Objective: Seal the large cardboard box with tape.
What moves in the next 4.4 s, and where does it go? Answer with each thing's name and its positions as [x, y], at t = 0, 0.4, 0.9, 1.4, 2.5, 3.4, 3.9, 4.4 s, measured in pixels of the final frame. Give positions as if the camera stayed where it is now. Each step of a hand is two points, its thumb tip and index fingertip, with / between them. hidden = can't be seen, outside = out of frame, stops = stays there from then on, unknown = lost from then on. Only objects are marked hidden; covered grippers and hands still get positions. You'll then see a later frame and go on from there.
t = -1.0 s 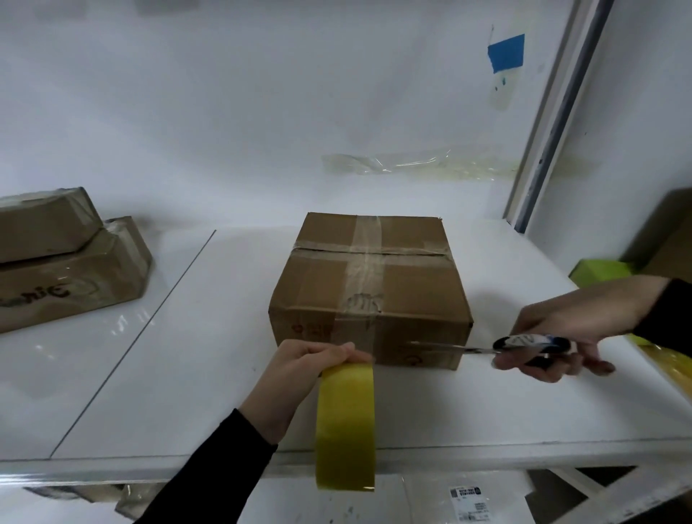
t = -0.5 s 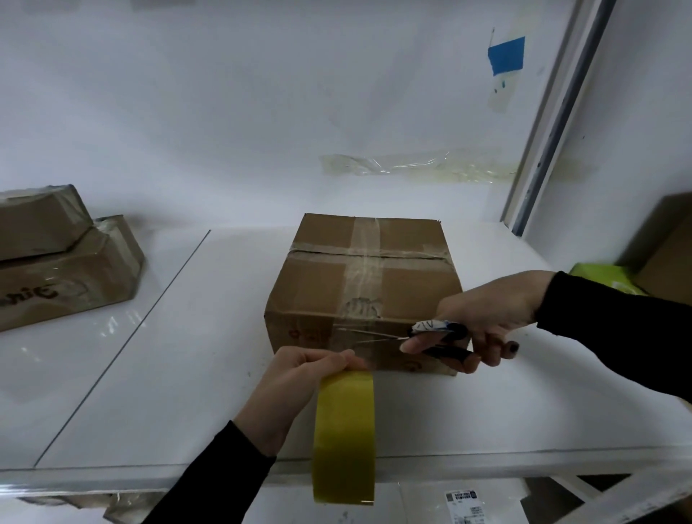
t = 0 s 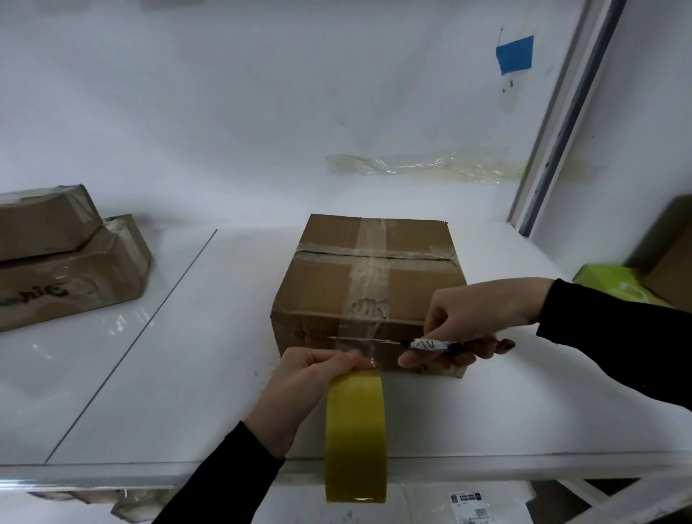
yellow tape roll: [356, 435] [354, 439] [316, 431] [330, 444] [535, 481] hidden hidden hidden
black-handled scissors: [416, 345] [421, 355] [458, 340] [594, 298] [538, 335] stops
left hand: [361, 346]/[378, 363] [364, 348]/[384, 367] [336, 347]/[355, 364] [349, 352]/[370, 369] [512, 366]/[536, 399] unknown
right hand: [405, 363]/[454, 367] [409, 378]/[458, 378] [463, 346]/[493, 361] [587, 335]/[641, 350] [558, 400]/[543, 385] unknown

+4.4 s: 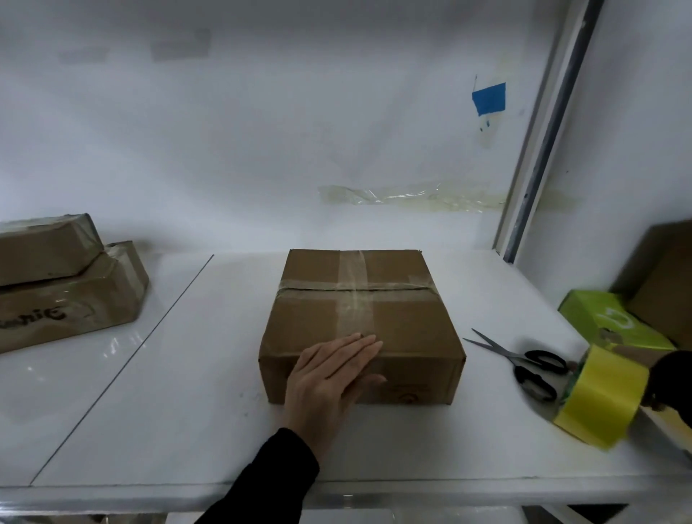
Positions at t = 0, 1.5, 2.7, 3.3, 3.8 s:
large taped cardboard box: [361, 325] [361, 325] [213, 212] [194, 260] [195, 270]

